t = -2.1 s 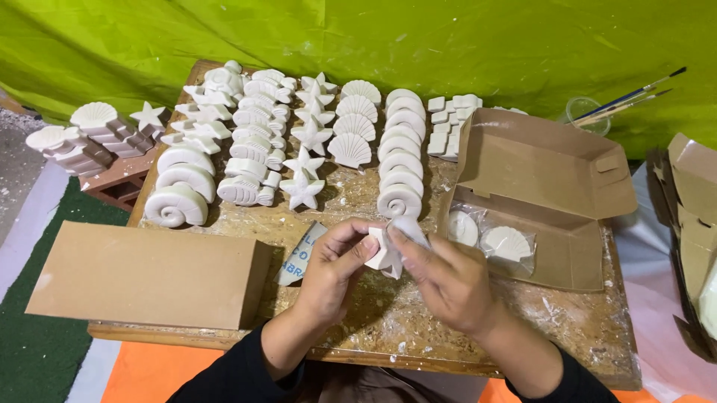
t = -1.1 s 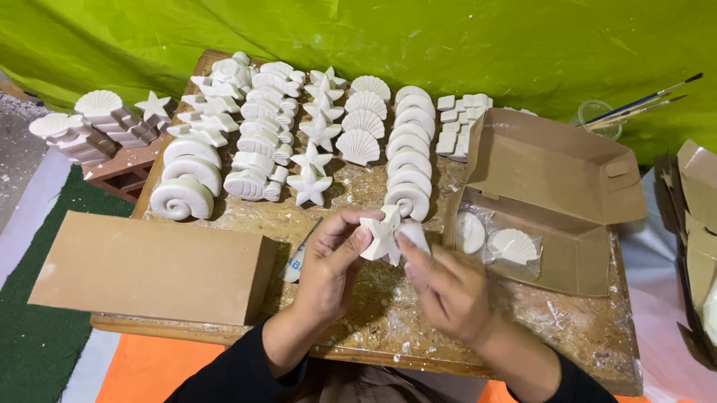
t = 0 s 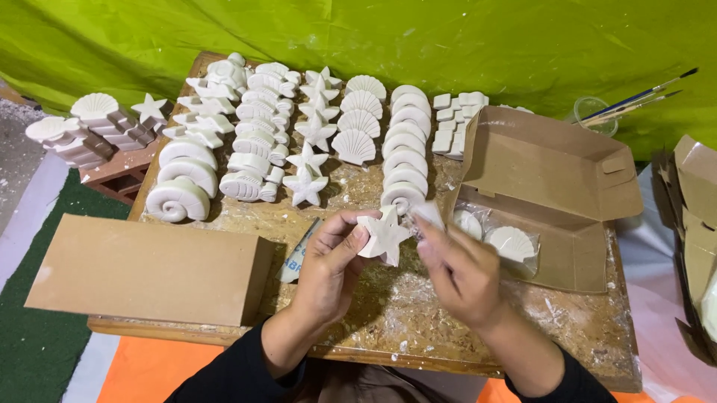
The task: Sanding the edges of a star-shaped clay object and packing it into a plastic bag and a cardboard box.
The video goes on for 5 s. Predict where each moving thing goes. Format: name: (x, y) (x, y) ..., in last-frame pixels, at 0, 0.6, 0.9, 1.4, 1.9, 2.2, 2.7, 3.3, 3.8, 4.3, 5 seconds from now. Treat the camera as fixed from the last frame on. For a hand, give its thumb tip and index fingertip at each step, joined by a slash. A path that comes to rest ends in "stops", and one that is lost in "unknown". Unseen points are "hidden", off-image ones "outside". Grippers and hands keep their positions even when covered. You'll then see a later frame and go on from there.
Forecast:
white clay star: (384, 235) (387, 242) (391, 247) (390, 217) (391, 221) (391, 222) (395, 226) (383, 220) (382, 216) stops
small folded sandpaper piece: (427, 216) (429, 212) (427, 212) (428, 218) (413, 200) (409, 213) (426, 189) (400, 212) (404, 208) (403, 219) (408, 221)
left hand: (362, 227)/(377, 213) (365, 230)/(377, 217) (372, 233)/(385, 220) (380, 214)/(391, 201) (380, 217)/(385, 206) (382, 219)/(379, 188) (379, 222)/(375, 196) (378, 218)/(381, 208) (370, 214)/(374, 202) (364, 213)/(367, 203) (366, 215)/(368, 206)
right hand: (428, 247)/(412, 220) (433, 244)/(415, 220) (430, 240)/(412, 219) (426, 253)/(427, 225) (420, 222)/(408, 205) (414, 241)/(407, 218) (426, 219)/(424, 191) (404, 240)/(397, 216) (411, 236)/(405, 208) (419, 242)/(394, 226) (418, 243)/(398, 224)

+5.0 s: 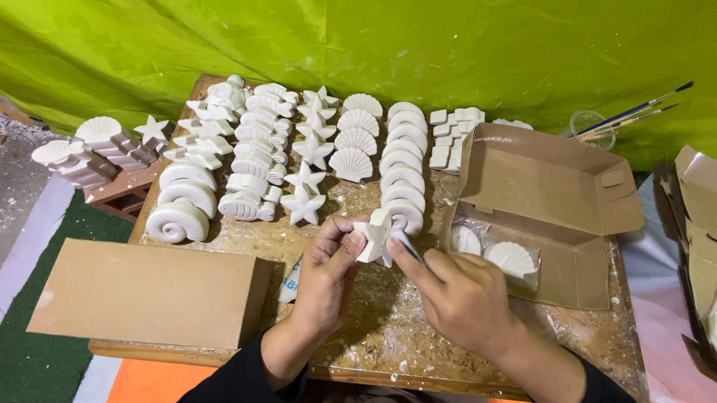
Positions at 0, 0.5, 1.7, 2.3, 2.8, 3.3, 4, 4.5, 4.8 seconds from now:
white clay star: (374, 237) (377, 238) (375, 241) (384, 250) (379, 245) (384, 241) (361, 224) (397, 255) (394, 254)
small folded sandpaper piece: (404, 243) (408, 239) (399, 253) (408, 242) (407, 245) (399, 259) (375, 272) (406, 301) (406, 301)
left hand: (362, 238)/(364, 229) (365, 240)/(366, 232) (362, 240)/(364, 239) (376, 244)/(376, 247) (365, 241)/(362, 243) (364, 240)/(362, 241) (358, 250)/(341, 203) (395, 278)/(361, 198) (394, 279)/(359, 198)
right hand: (415, 264)/(394, 247) (422, 258)/(396, 241) (411, 277)/(389, 255) (419, 264)/(399, 243) (423, 277)/(394, 252) (411, 288)/(391, 266) (382, 314)/(385, 281) (429, 266)/(388, 254) (456, 248)/(443, 233)

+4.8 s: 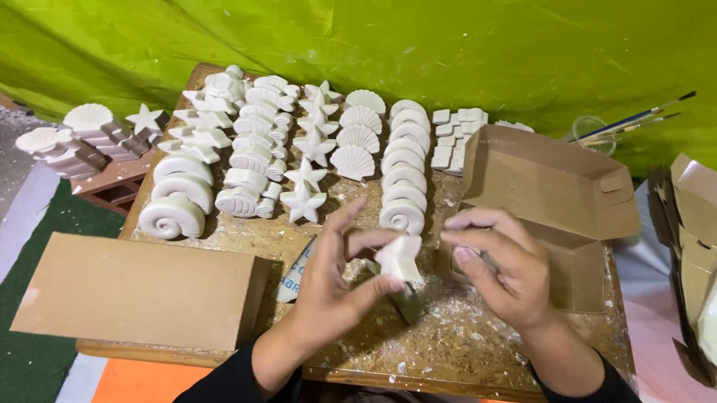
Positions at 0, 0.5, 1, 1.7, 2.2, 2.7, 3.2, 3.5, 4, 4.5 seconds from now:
white clay star: (400, 259) (416, 274) (419, 277) (415, 268) (402, 259) (413, 268) (413, 268) (405, 263) (405, 264) (408, 270)
left hand: (400, 284)/(365, 200) (412, 293)/(386, 218) (412, 293)/(390, 223) (409, 290)/(383, 211) (399, 273)/(396, 238) (402, 282)/(412, 240) (401, 283)/(408, 245) (397, 279)/(403, 242) (399, 279)/(405, 237) (413, 296)/(407, 247)
right hand: (461, 253)/(448, 237) (447, 260)/(441, 233) (450, 248)/(442, 247) (440, 253)/(424, 239) (426, 284)/(427, 259) (411, 275)/(418, 243) (405, 276)/(418, 245) (432, 263)/(420, 251) (423, 271)/(418, 232) (416, 275)/(416, 257)

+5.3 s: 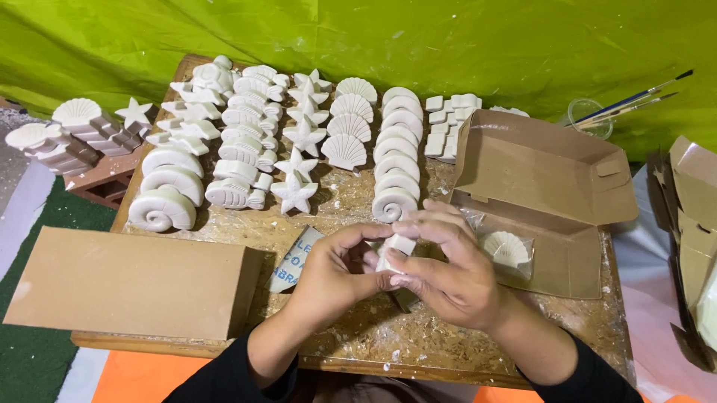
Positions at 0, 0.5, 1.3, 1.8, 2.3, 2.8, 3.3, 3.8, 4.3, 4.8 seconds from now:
white clay star: (395, 253) (400, 257) (388, 239) (390, 235) (390, 241) (400, 254) (401, 269) (394, 256) (395, 245) (405, 252)
left hand: (398, 281)/(394, 234) (383, 259)/(406, 238) (364, 245)/(382, 220) (362, 244)/(382, 215) (390, 262)/(396, 226) (391, 269)/(402, 236) (398, 273)/(412, 237) (384, 263)/(399, 225) (386, 259)/(405, 239) (395, 272)/(397, 235)
right hand: (396, 277)/(393, 256) (450, 297)/(449, 278) (435, 276)/(414, 178) (439, 248)/(423, 199) (404, 253)/(414, 240) (412, 276)/(414, 234) (415, 289)/(420, 271) (409, 275)/(405, 242) (424, 257)/(421, 235) (436, 235)/(425, 230)

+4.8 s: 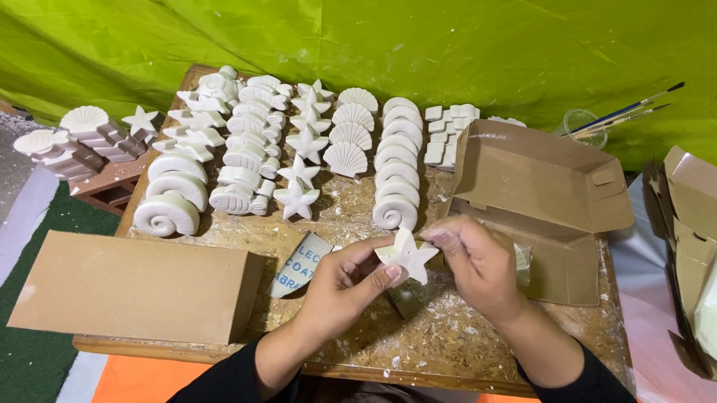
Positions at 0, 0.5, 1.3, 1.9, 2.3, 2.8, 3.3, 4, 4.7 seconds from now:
white clay star: (406, 256) (397, 249) (400, 267) (389, 255) (385, 249) (408, 237) (400, 258) (400, 259) (405, 283)
left hand: (396, 276)/(398, 240) (386, 264)/(389, 232) (397, 277)/(398, 254) (390, 269)/(388, 236) (392, 270)/(378, 236) (327, 237)/(353, 245) (399, 292)/(390, 228) (402, 286)/(398, 232) (397, 296)/(404, 264)
right hand: (436, 239)/(426, 235) (427, 246)/(426, 221) (450, 229)/(435, 234) (457, 235)/(442, 247) (412, 249)/(405, 243) (426, 253)/(433, 230) (425, 291)/(431, 230) (420, 250)/(412, 229) (419, 256)/(420, 265)

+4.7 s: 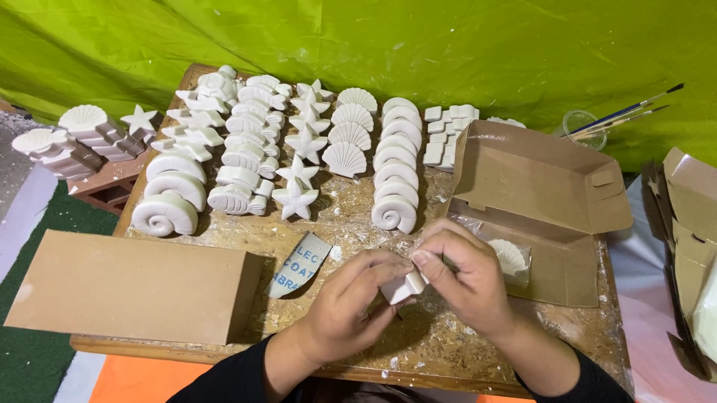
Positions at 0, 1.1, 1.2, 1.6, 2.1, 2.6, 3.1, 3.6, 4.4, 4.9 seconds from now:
white clay star: (403, 284) (392, 250) (391, 248) (378, 243) (380, 259) (385, 244) (378, 251) (383, 263) (361, 246) (362, 247)
left hand: (395, 297)/(402, 265) (385, 268)/(386, 221) (388, 275)/(381, 226) (378, 278)/(367, 223) (390, 290)/(386, 238) (384, 267)/(377, 219) (370, 262)/(386, 219) (388, 275)/(403, 255) (346, 238)/(393, 239) (341, 228)/(384, 218)
right hand: (417, 257)/(418, 267) (432, 249)/(428, 245) (444, 262)/(432, 236) (482, 315)/(435, 289) (412, 342)/(382, 255) (402, 258)/(403, 235) (447, 262)/(432, 255) (387, 276)/(389, 250) (359, 359)/(351, 286) (369, 357)/(364, 326)

